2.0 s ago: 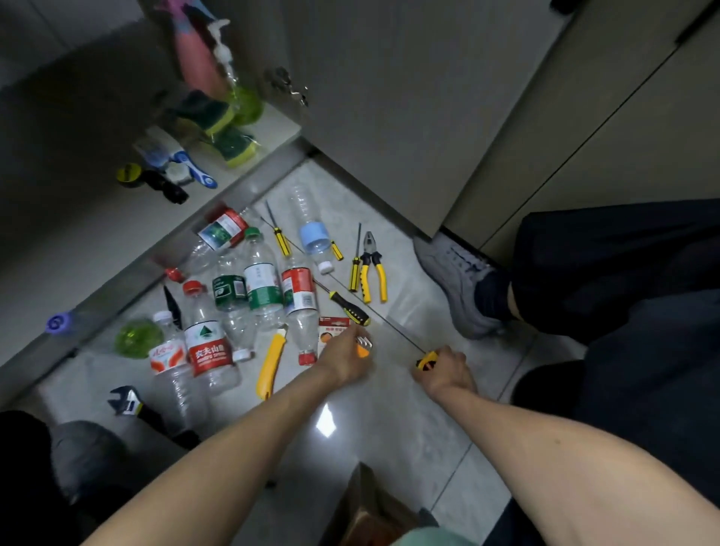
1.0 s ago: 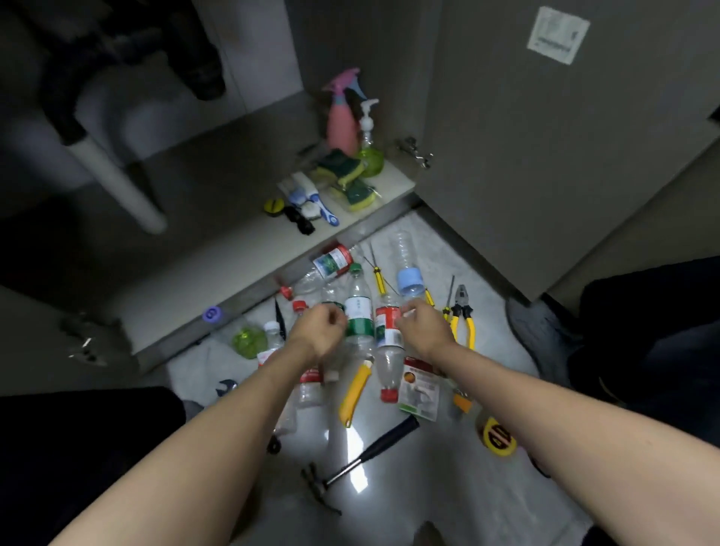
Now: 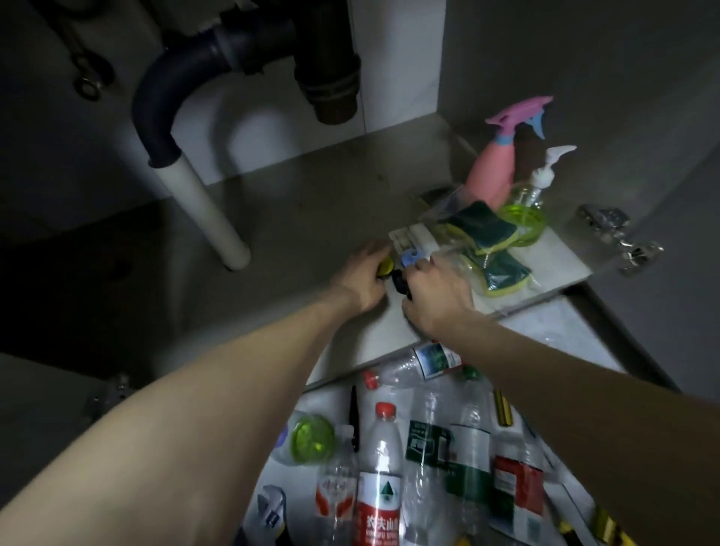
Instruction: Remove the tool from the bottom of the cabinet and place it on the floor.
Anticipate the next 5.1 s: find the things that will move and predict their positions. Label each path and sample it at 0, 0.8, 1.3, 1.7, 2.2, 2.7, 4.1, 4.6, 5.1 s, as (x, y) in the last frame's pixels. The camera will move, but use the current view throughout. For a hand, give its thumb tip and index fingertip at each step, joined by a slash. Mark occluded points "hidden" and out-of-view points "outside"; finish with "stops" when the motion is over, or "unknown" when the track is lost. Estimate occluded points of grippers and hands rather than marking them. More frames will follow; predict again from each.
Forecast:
tape roll with yellow label: (385, 267) (383, 291) (442, 351) outside outside stops
small black plastic tool: (402, 283) (467, 337) (515, 383) outside outside stops
blue round fitting: (411, 258) (411, 258) (411, 258) (411, 258) (411, 258) (411, 258) (411, 258) (413, 263) (423, 362)
white round fitting: (430, 285) (430, 285) (430, 285) (430, 285) (430, 285) (430, 285) (406, 293) (466, 287) (515, 386)
left hand: (374, 279)/(384, 244) (383, 299)/(374, 299) (463, 372)/(443, 332) outside outside (394, 319)/(392, 312) (374, 261)/(377, 249) (425, 272)/(418, 262) (431, 376)/(427, 356)
right hand: (409, 295)/(410, 274) (470, 351)/(475, 336) (524, 411)/(537, 396) outside outside (463, 323)/(462, 311) (390, 296)/(422, 283) (452, 305)/(475, 284) (504, 410)/(514, 369)

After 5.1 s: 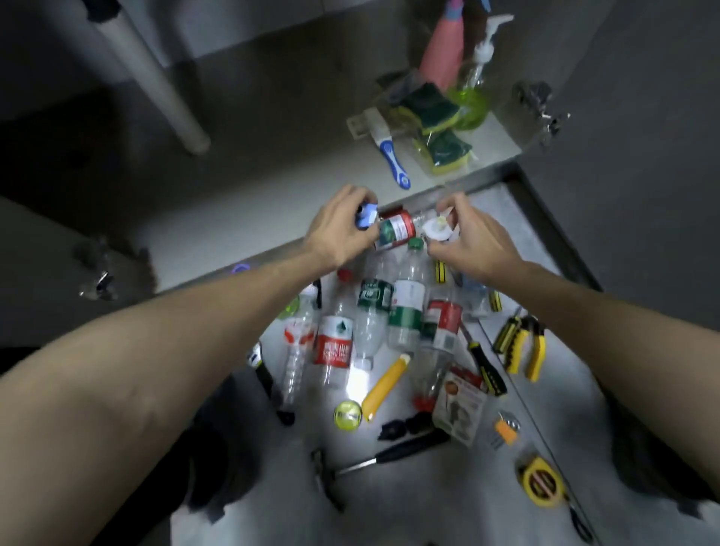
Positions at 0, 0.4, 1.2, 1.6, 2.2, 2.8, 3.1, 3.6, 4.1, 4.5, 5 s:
blue round fitting: (367, 215) (369, 387) (362, 425) (360, 441) stops
white round fitting: (438, 227) (438, 377) (430, 474) stops
blue and white scrub brush: (386, 147) (386, 147) (386, 147) (386, 147) (387, 148) (362, 139) (359, 182) (396, 370) (410, 410) stops
bagged green and yellow sponge: (430, 108) (430, 108) (430, 108) (430, 108) (429, 102) (423, 94) (443, 149) (490, 377) (471, 488) (476, 475) (476, 475)
left hand: (372, 226)/(371, 212) (375, 395)/(372, 378) (371, 428)/(362, 428) (367, 304)/(367, 313) (397, 150)/(385, 155) (369, 143)/(366, 157) (370, 182)/(359, 216) (393, 389)/(373, 393) (390, 427)/(388, 403) (397, 343)/(386, 349) (396, 140)/(393, 129)
right hand: (427, 245)/(438, 215) (422, 395)/(435, 378) (426, 463)/(430, 457) (421, 285)/(419, 295) (436, 122)/(451, 108) (417, 112)/(447, 86) (423, 165)/(456, 152) (469, 393)/(505, 387) (482, 471)/(492, 480) (484, 315)/(486, 334) (447, 140)/(460, 125)

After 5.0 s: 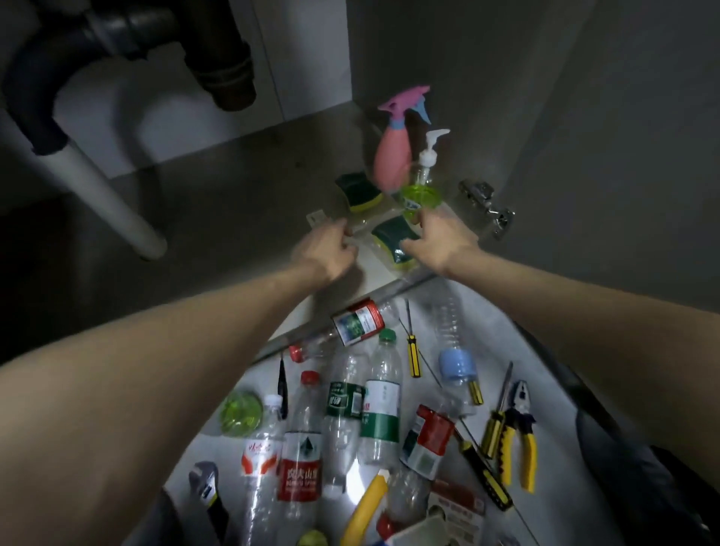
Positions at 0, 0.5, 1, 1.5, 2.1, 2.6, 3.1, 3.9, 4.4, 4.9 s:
bagged green and yellow sponge: (395, 240) (396, 244) (436, 300) (500, 441) (503, 431) stops
bagged green and yellow sponge: (359, 191) (352, 189) (359, 257) (388, 474) (379, 501) stops
green soap pump bottle: (420, 197) (420, 197) (420, 197) (420, 197) (420, 197) (426, 191) (462, 260) (511, 367) (514, 397) (514, 397)
pink spray bottle: (393, 155) (393, 155) (393, 155) (393, 155) (393, 155) (396, 160) (409, 195) (383, 336) (198, 543) (160, 443)
left hand: (353, 243)/(349, 231) (379, 209)/(363, 214) (383, 272)/(357, 278) (380, 501)/(373, 469) (373, 224)/(374, 225) (400, 122)/(405, 89) (429, 126)/(422, 128) (401, 285)/(393, 299) (192, 471)/(158, 496) (104, 447)/(109, 445)
right hand: (403, 242)/(414, 225) (389, 251)/(418, 241) (427, 315)/(449, 302) (498, 418)/(526, 448) (450, 190)/(455, 181) (439, 167)/(444, 164) (478, 219)/(486, 227) (510, 327)/(506, 308) (365, 350)/(369, 347) (371, 445)/(386, 436)

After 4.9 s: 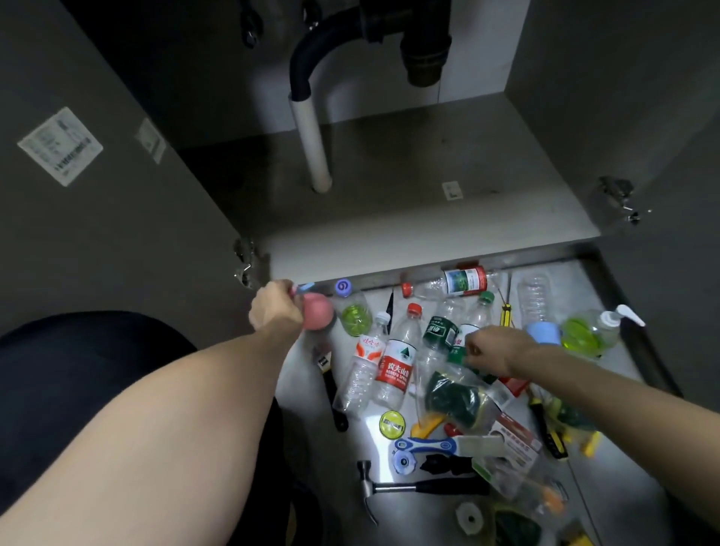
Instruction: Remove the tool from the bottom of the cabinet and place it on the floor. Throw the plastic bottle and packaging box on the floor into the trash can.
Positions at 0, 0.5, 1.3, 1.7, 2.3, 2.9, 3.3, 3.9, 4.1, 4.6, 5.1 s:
white-capped bottle with red and white label: (366, 358) (366, 358) (366, 358) (366, 358) (366, 358) (362, 355) (366, 356) (420, 285) (449, 222) (597, 121) outside
red-capped bottle with red and white label: (509, 388) (509, 388) (509, 388) (509, 388) (509, 388) (491, 392) (496, 391) (536, 350) (569, 286) outside outside
left hand: (296, 293)/(295, 294) (310, 279)/(306, 283) (436, 270)/(420, 284) (455, 336)/(439, 335) (451, 428)/(464, 391) (375, 384)/(355, 370) (382, 393)/(357, 372) (443, 326)/(406, 306) (478, 273)/(443, 247) (641, 122)/(584, 150) outside
right hand: (464, 358)/(477, 357) (476, 377)/(479, 379) (546, 323)/(546, 323) (561, 359)/(564, 353) (538, 437)/(541, 420) (510, 391)/(488, 356) (515, 398)/(491, 355) (544, 359)/(557, 329) (537, 288)/(590, 293) outside outside

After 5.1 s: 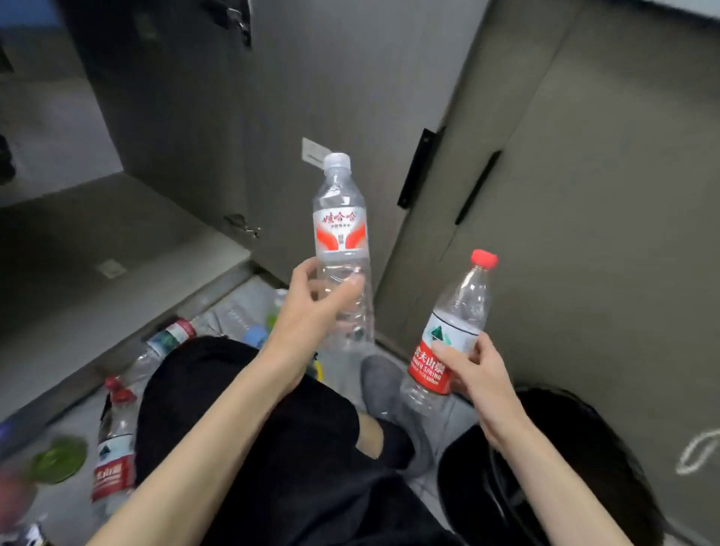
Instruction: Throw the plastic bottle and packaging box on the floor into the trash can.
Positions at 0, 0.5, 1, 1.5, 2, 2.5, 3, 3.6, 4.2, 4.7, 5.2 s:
white-capped bottle with red and white label: (342, 245) (563, 383) (534, 498) stops
red-capped bottle with red and white label: (446, 350) (615, 450) (540, 462) hidden hidden hidden hidden hidden hidden hidden hidden
red-capped bottle with red and white label: (114, 464) (114, 464) (114, 464) (114, 464) (114, 464) (113, 450) (127, 445) (93, 339) (169, 187) (444, 339) (541, 445)
green-capped bottle with green and white label: (185, 381) (185, 381) (185, 381) (185, 381) (185, 381) (190, 386) (192, 385) (124, 289) (307, 212) (540, 389) (578, 465)
left hand: (361, 277)/(332, 261) (577, 421)/(539, 393) (444, 332)/(426, 349) (124, 289)/(120, 295) (107, 458)/(96, 462) (130, 452)/(91, 458) (152, 456)/(120, 454) (130, 340)/(88, 332) (182, 181)/(166, 173) (452, 348)/(425, 302) (548, 423)/(515, 381)
right hand: (431, 348)/(443, 329) (592, 443)/(613, 434) (527, 373)/(527, 355) (182, 267)/(172, 271) (152, 414)/(159, 400) (190, 396)/(217, 384) (186, 409)/(213, 388) (121, 318)/(153, 284) (314, 209)/(318, 211) (512, 401)/(526, 372) (578, 438)/(609, 421)

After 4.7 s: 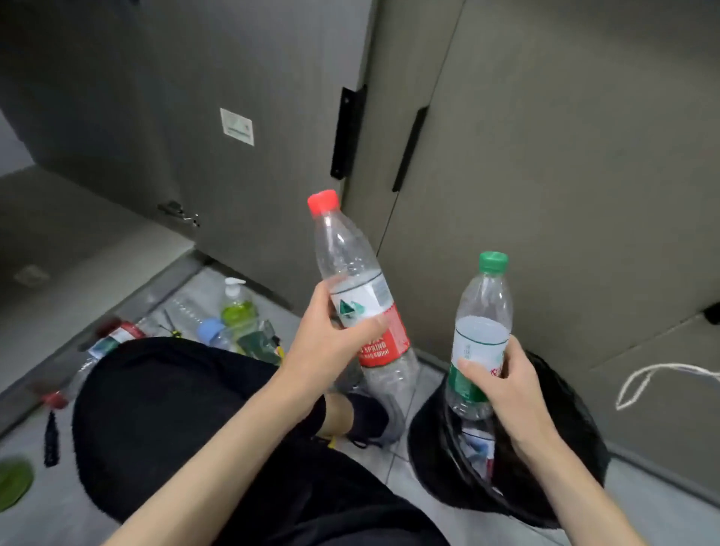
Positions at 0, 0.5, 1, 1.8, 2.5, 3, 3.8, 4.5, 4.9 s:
red-capped bottle with red and white label: (367, 315) (474, 413) (513, 375) stops
green-capped bottle with green and white label: (478, 352) (529, 416) (505, 399) (505, 399) (505, 399) (505, 399) (505, 399) (505, 399) hidden
white-capped bottle with dark green label: (109, 410) (109, 410) (109, 410) (109, 410) (121, 412) (86, 385) (50, 175) (484, 364) (473, 388)
clear bottle with light blue label: (206, 328) (206, 328) (206, 328) (206, 328) (186, 322) (154, 307) (201, 222) (555, 365) (509, 395)
left hand: (387, 323)/(361, 278) (498, 381)/(469, 345) (239, 255)/(226, 280) (99, 435)/(82, 437) (134, 443)/(105, 434) (107, 413)/(70, 412) (78, 217)/(47, 204) (457, 365)/(440, 331) (492, 372)/(469, 339)
right hand: (459, 366)/(473, 335) (529, 392)/(557, 371) (325, 277)/(314, 271) (182, 352)/(194, 338) (187, 349)/(194, 313) (146, 322)/(161, 275) (194, 217)/(223, 179) (539, 354)/(559, 334) (554, 366)/(584, 348)

